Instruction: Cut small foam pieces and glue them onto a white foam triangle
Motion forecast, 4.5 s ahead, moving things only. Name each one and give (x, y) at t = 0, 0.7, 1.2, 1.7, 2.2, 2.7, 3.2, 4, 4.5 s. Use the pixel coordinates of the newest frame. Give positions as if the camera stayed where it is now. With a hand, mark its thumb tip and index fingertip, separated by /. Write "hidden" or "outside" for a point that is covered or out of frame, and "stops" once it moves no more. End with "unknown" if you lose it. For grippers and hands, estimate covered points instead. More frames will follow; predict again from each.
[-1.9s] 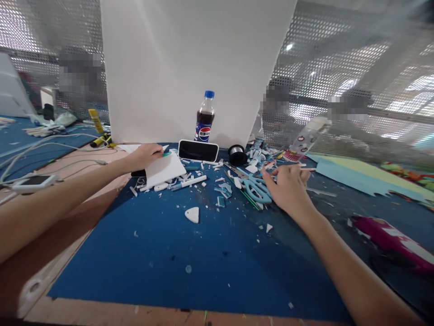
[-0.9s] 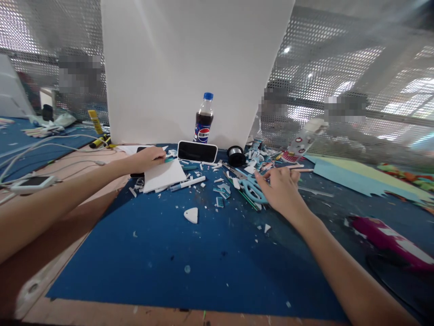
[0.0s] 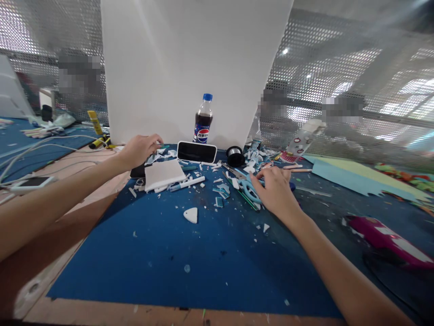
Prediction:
left hand: (159, 144)/(162, 144) (165, 141)/(171, 129) (162, 128)/(164, 125) (168, 156)/(170, 153) (180, 189)/(185, 184) (173, 243)/(179, 218) (178, 251)/(180, 233) (183, 262)/(186, 238) (184, 262)/(186, 240)
right hand: (250, 175)/(257, 183) (223, 166)/(221, 170) unknown

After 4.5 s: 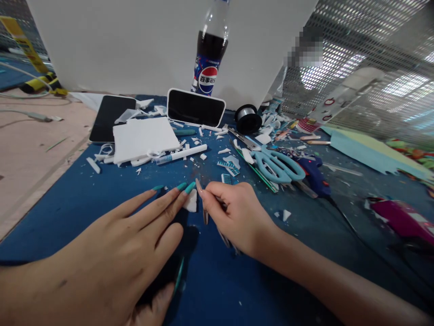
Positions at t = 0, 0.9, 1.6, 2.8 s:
left hand: (177, 274)/(181, 236) (178, 279)/(182, 237) (179, 273)/(182, 238) (166, 252)/(178, 243)

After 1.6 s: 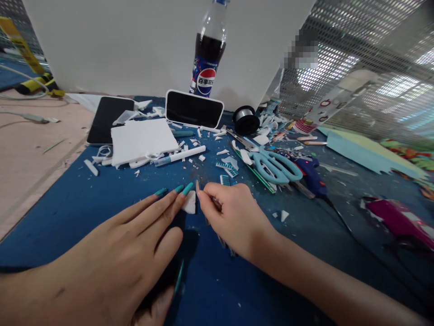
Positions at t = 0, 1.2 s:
left hand: (178, 276)/(181, 240) (164, 255)/(177, 246)

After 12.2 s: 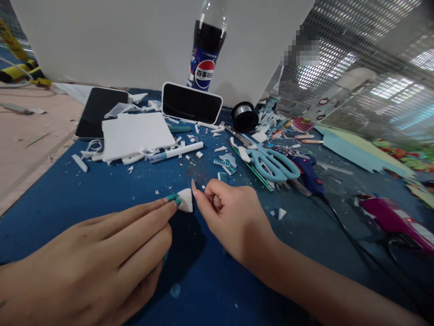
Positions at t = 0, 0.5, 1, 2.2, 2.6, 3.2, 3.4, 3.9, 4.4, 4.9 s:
right hand: (199, 191)/(218, 209) (198, 191)/(216, 208) (199, 189)/(215, 207) (212, 189)/(230, 206) (213, 191)/(220, 205) (215, 191)/(224, 206) (214, 191)/(224, 207) (213, 190)/(222, 206) (214, 191)/(218, 200) (217, 194)/(220, 198)

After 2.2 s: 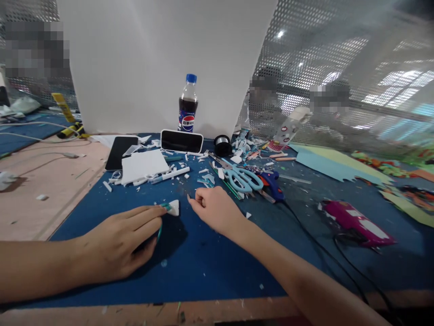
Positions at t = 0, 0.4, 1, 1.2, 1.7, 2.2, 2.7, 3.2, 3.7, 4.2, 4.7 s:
right hand: (192, 198)/(204, 209) (193, 201)/(200, 211) (195, 200)/(202, 211) (194, 200)/(202, 211) (194, 200)/(201, 211) (195, 200)/(200, 208) (198, 203)/(202, 207) (204, 201)/(213, 212) (207, 203)/(218, 214) (206, 206)/(212, 213) (191, 212)/(186, 204)

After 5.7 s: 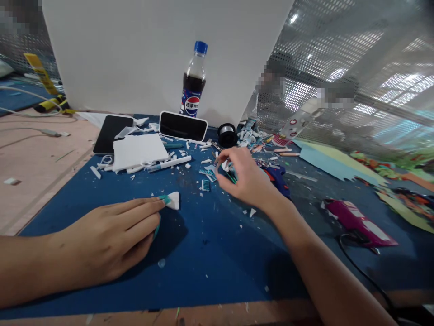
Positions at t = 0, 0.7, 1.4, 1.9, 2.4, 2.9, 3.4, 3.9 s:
small teal and white foam strip: hidden (205, 175) (211, 175) (223, 171) (197, 185) (198, 189) stops
right hand: (218, 171)/(219, 166) (207, 175)/(220, 179) (216, 180)/(222, 175) (221, 176)/(226, 173) (202, 192)/(205, 188) (213, 177)/(221, 174) (215, 177)/(222, 174) (217, 174)/(222, 173)

